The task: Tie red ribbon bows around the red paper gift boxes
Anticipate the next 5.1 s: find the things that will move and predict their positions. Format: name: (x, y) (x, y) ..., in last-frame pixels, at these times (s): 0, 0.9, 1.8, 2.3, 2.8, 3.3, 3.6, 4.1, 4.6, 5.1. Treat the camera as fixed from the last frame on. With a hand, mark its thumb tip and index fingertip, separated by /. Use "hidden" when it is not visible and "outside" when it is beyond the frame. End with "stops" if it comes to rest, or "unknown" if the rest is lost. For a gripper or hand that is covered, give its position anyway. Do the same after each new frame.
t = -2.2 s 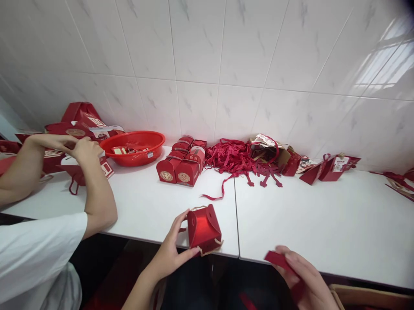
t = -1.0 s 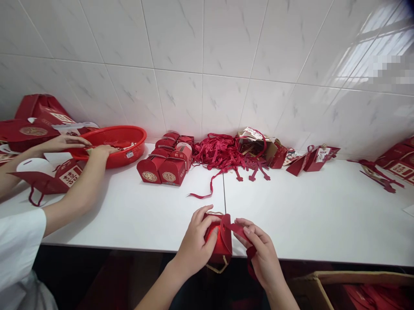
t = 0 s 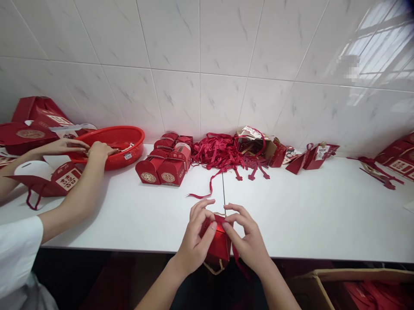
shiny red gift box with gold rope handles: (218, 239) (209, 241) (216, 240) (217, 237) stops
red satin ribbon: (232, 241) (208, 227) (194, 224) (218, 229) (217, 230) (218, 230) (219, 229) (219, 228) (218, 228) (212, 225)
left hand: (213, 224)/(216, 225) (199, 224)/(201, 217) (162, 223)/(164, 222) (206, 220)/(202, 230) (202, 225)/(196, 239) (200, 226)/(190, 241) (195, 222)/(183, 239) (202, 222)/(196, 234) (196, 248)/(201, 251) (183, 221)/(190, 216)
right hand: (226, 223)/(224, 227) (213, 223)/(211, 234) (236, 228)/(236, 223) (231, 222)/(236, 230) (231, 237)/(241, 251) (236, 227)/(237, 228) (245, 230)/(244, 235) (246, 236)/(238, 236) (252, 245)/(248, 245) (253, 225)/(244, 223)

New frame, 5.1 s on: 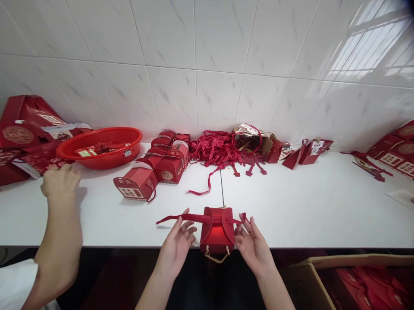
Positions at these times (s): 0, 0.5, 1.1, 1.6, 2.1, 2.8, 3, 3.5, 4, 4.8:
red satin ribbon: (210, 219) (212, 216) (215, 219) (216, 218) (220, 177) (213, 198) (215, 197) (200, 209) (208, 207) (216, 209)
left hand: (182, 216)/(189, 211) (168, 212)/(171, 205) (173, 221)/(177, 215) (165, 186)/(164, 180) (215, 177)/(224, 184) (207, 180)/(215, 196) (212, 194)/(213, 205) (180, 206)/(182, 208) (195, 201)/(200, 210) (199, 202)/(201, 216)
right hand: (250, 217)/(241, 216) (259, 214)/(261, 214) (257, 218)/(256, 215) (286, 189)/(286, 186) (229, 176)/(226, 177) (229, 202)/(214, 201) (230, 201)/(215, 199) (252, 224)/(244, 224) (216, 222)/(208, 227) (227, 213)/(216, 209)

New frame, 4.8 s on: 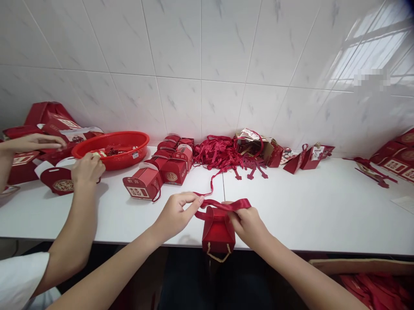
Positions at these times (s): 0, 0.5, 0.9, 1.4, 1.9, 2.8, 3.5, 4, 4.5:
shiny red gift box with gold rope handles: (219, 230) (219, 230) (219, 230) (219, 230) (228, 229) (224, 230) (222, 227) (222, 225) (220, 223)
red satin ribbon: (219, 206) (222, 222) (223, 220) (224, 223) (226, 223) (227, 220) (224, 217) (223, 217) (221, 213)
left hand: (203, 199)/(204, 212) (164, 220)/(162, 231) (206, 218)/(202, 212) (211, 213)/(204, 212) (215, 229)/(213, 236) (220, 223)/(230, 225) (217, 215)/(214, 223) (219, 218)/(214, 224) (210, 213)/(204, 215)
right hand: (229, 211)/(219, 207) (285, 225)/(289, 240) (252, 215)/(248, 204) (238, 218)/(236, 207) (246, 215)/(246, 224) (230, 228)/(232, 228) (239, 216)/(240, 218) (240, 216)/(242, 220) (244, 217)/(246, 219)

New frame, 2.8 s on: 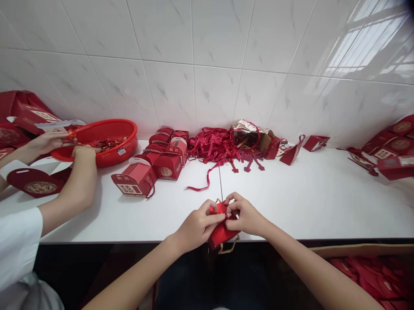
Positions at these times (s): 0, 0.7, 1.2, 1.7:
red satin ribbon: (224, 215) (221, 213) (221, 212) (219, 208)
left hand: (217, 219)/(228, 220) (214, 211)/(211, 220) (216, 214)/(211, 221) (206, 209)/(200, 212)
right hand: (228, 223)/(230, 224) (236, 211)/(238, 213) (238, 210)/(239, 214) (242, 211)/(244, 213)

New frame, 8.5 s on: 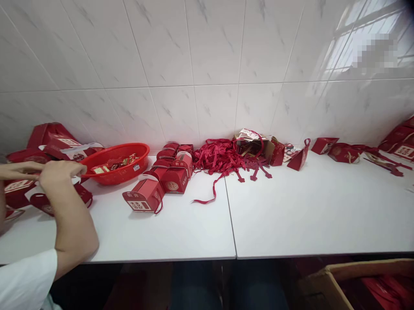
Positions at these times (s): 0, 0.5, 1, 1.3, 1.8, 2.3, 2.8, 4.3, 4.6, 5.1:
red gift box with printed characters and red handles: (144, 195) (144, 195) (144, 195) (148, 196) (201, 237) (214, 233) (216, 228) (214, 232) (217, 236) (214, 237)
red satin ribbon: (213, 195) (213, 195) (213, 195) (213, 189) (237, 213) (239, 218) (239, 213) hidden (219, 228) (210, 227)

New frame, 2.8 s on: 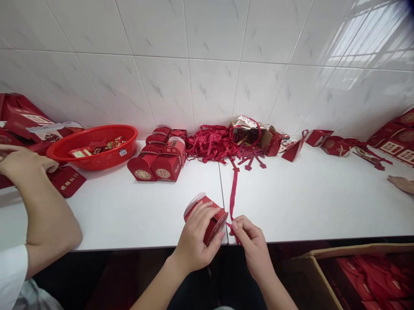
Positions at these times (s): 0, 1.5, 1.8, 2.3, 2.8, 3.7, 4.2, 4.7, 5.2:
red gift box with printed characters and red handles: (208, 220) (206, 223) (209, 227) (206, 229) (207, 228) (212, 225) (214, 223) (215, 220) (212, 227)
red satin ribbon: (232, 205) hidden (212, 221) (202, 219) (200, 216) (211, 216) (212, 215) (210, 215) (211, 224)
left hand: (218, 236)/(222, 214) (192, 207)/(188, 196) (196, 216)/(192, 207) (197, 222)/(195, 212) (192, 206)/(195, 215) (206, 217)/(198, 198) (204, 213)/(200, 202) (210, 218)/(208, 204) (195, 218)/(188, 232)

